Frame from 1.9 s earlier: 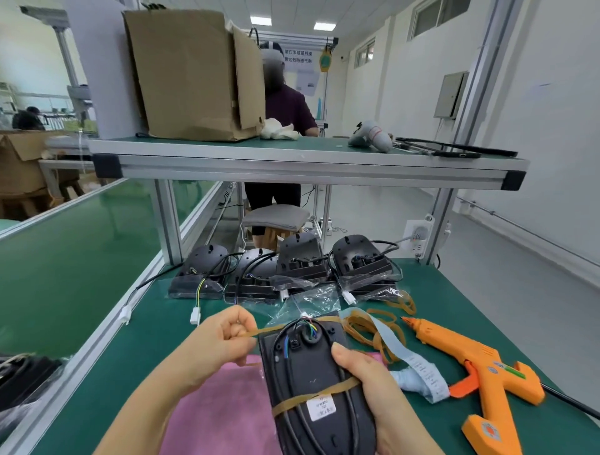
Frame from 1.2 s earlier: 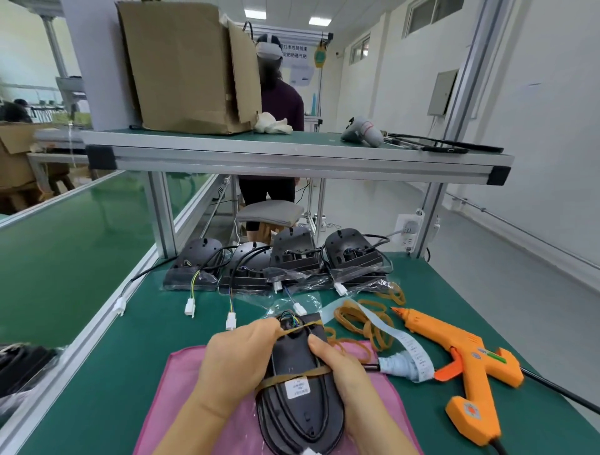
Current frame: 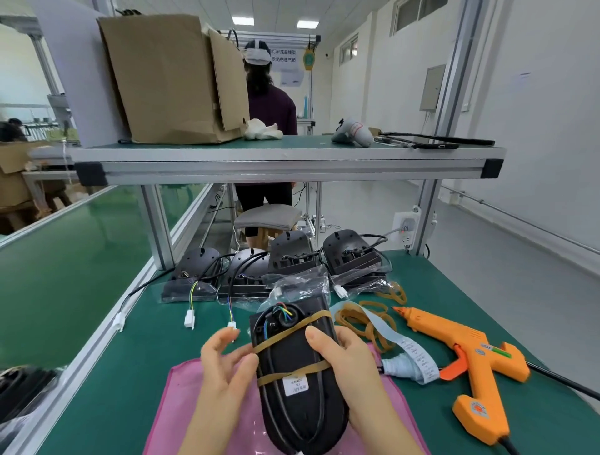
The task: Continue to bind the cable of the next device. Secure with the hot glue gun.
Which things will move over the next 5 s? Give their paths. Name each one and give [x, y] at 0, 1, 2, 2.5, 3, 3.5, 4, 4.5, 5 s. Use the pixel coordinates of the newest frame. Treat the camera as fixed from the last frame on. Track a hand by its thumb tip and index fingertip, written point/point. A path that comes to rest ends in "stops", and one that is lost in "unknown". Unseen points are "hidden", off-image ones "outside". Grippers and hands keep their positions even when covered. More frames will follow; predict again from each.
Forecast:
black device with rubber-banded cable: [297, 373] [293, 402] [291, 407] [292, 400] [292, 392] [288, 381] stops
orange hot glue gun: [471, 347] [471, 347] [472, 347] [456, 334] [434, 317] [392, 325] [391, 338] [384, 340] [391, 348]
tan rubber band: [292, 329] [285, 355] [282, 363] [284, 354] [285, 347] [280, 341] [279, 343] stops
left hand: [257, 354]/[243, 328] [273, 400]/[286, 377] [268, 386]/[278, 384] [266, 378]/[277, 377] [274, 374]/[286, 372] [272, 363]/[285, 366] [272, 368]/[280, 371] [276, 370]/[287, 372] [273, 367]/[281, 368]
right hand: [301, 335]/[306, 342] [306, 352]/[291, 368] [465, 373]/[491, 377] unknown

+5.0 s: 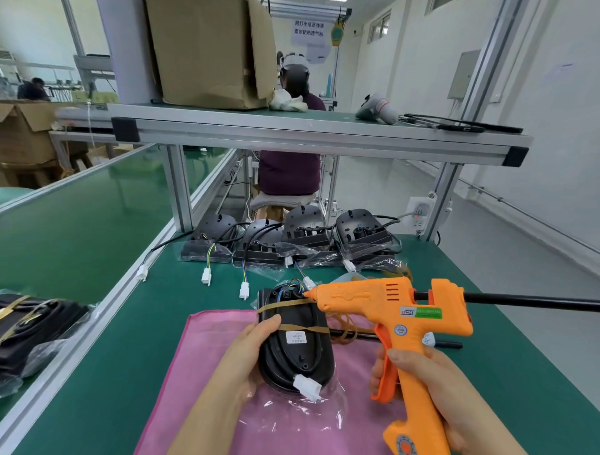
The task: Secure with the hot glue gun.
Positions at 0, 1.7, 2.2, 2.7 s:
black device with rubber-banded cable: [295, 338] [288, 341] [286, 339] [267, 342]
orange hot glue gun: [396, 308] [481, 320] [476, 326] [461, 327]
tan rubber band: [287, 303] [287, 301] [284, 299] [270, 299]
left hand: [283, 321]/[289, 324] [275, 324]/[284, 326] [273, 322]/[286, 327] [253, 323]/[268, 329]
right hand: [377, 364]/[372, 363] [478, 324]/[464, 335] [565, 332]/[563, 345] [434, 272]/[446, 292]

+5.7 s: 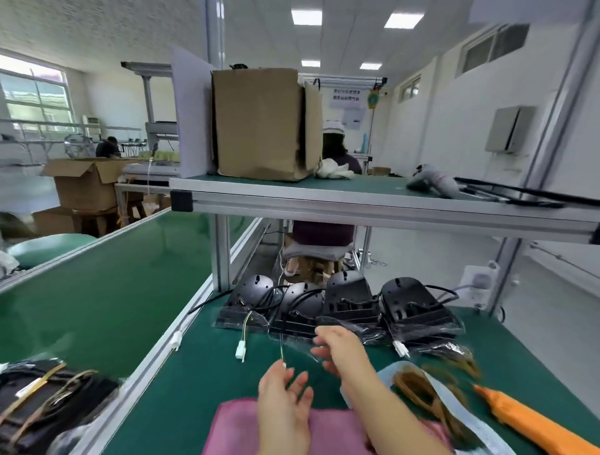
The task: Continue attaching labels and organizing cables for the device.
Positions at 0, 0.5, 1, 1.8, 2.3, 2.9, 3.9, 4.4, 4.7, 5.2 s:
black device with long cable: [350, 296] [350, 296] [346, 297] [318, 384] outside outside outside stops
roll strip of white labels: [459, 413] [459, 413] [459, 413] [459, 413] [459, 413] outside outside outside outside [429, 392]

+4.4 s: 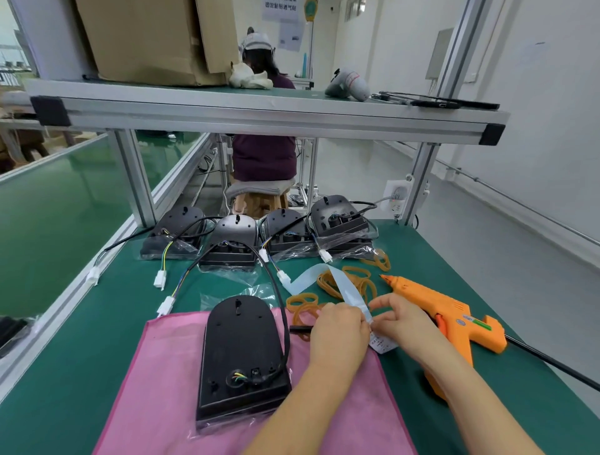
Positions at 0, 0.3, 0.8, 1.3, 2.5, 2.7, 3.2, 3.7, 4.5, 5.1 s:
black device with long cable: [242, 356] [242, 356] [242, 356] [242, 356] [242, 356] [242, 356] [242, 356] [241, 356] [238, 353] [236, 337]
roll strip of white labels: [377, 336] [380, 337] [336, 279] [384, 328] [385, 327] stops
small white label sticker: hidden hidden [310, 298] [271, 314] [242, 326] [244, 328] [245, 331] [244, 332] [247, 326] [248, 312]
left hand: [360, 312]/[356, 318] [353, 305]/[350, 316] [296, 292]/[292, 305] [257, 301]/[253, 314] [231, 320]/[224, 336] [230, 320]/[226, 334] [236, 321]/[225, 329] [226, 317]/[219, 317] [231, 339]/[234, 340] [228, 331]/[236, 324]
right hand: [372, 326]/[366, 310] [381, 324]/[376, 310] [309, 289]/[307, 312] [270, 305]/[271, 324] [245, 322]/[255, 327] [245, 320]/[255, 325] [249, 324]/[258, 324] [256, 321]/[262, 315] [277, 342]/[275, 349] [257, 324]/[259, 327]

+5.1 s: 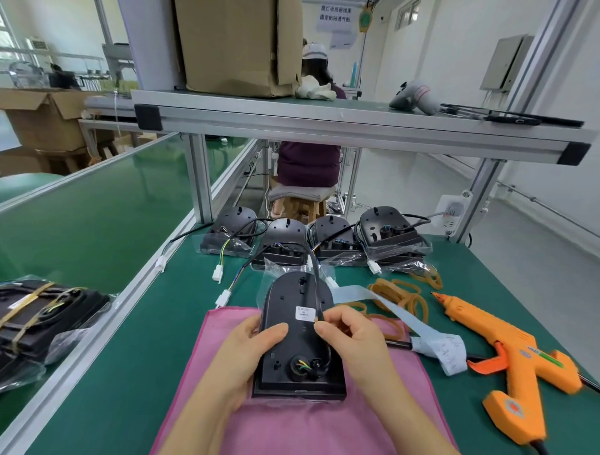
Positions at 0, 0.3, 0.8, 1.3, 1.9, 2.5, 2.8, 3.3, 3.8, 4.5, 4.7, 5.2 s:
black device with long cable: [299, 336] [301, 330] [306, 335] [305, 341] [314, 341] [343, 335] [341, 326] [337, 312] [339, 304] [332, 307] [327, 310] [312, 287]
small white label sticker: [306, 313] [308, 310] [311, 312] [307, 321] [318, 319] [351, 309] [350, 300] [342, 288] [343, 282] [338, 284] [332, 287] [313, 269]
left hand: [285, 330]/[291, 323] [290, 328]/[290, 311] [266, 286]/[281, 306] [298, 258]/[309, 252] [296, 203]/[298, 203] [270, 268]/[256, 283] [303, 315]/[290, 331] [304, 310]/[288, 324] [315, 319]/[304, 347] [310, 337]/[316, 317] [307, 338]/[317, 328] [291, 312]/[300, 310]
right hand: [314, 326]/[318, 330] [315, 328]/[335, 305] [321, 319]/[310, 318] [315, 328]/[302, 318] [330, 328]/[310, 325] [363, 314]/[343, 313] [362, 305]/[341, 305] [351, 291]/[344, 294] [353, 284]/[351, 286] [346, 287]/[336, 288] [345, 285]/[332, 293] [306, 388]/[294, 367]

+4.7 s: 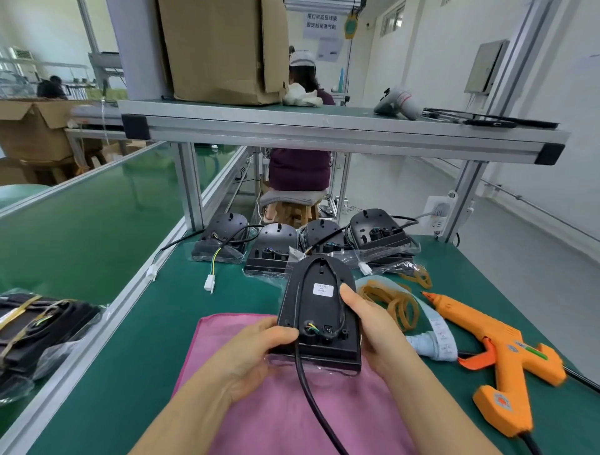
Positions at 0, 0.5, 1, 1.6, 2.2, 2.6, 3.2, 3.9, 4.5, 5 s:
black device with long cable: [319, 312] [303, 291] [296, 297] [316, 312] [323, 343] [315, 372] [336, 375] [314, 369] [311, 360] [313, 383]
small white label sticker: [322, 290] [304, 272] [297, 277] [321, 292] [327, 321] [316, 342] [312, 349] [309, 356] [309, 344] [311, 379]
tan rubber band: hidden hidden hidden hidden hidden hidden [358, 321] [319, 246] [323, 281] [327, 315]
left hand: [299, 341]/[309, 331] [283, 316]/[292, 314] [281, 337]/[287, 316] [303, 364]/[299, 322] [305, 405]/[305, 351] [336, 316]/[345, 296] [364, 311]/[353, 299] [314, 241]/[313, 242] unknown
right hand: [335, 288]/[323, 296] [298, 391]/[287, 370] [350, 311]/[342, 325] [346, 306]/[342, 283] [341, 325]/[326, 320] [327, 343]/[314, 339] [329, 345]/[332, 347] [326, 359]/[320, 319] [326, 343]/[306, 312] [326, 369]/[312, 359]

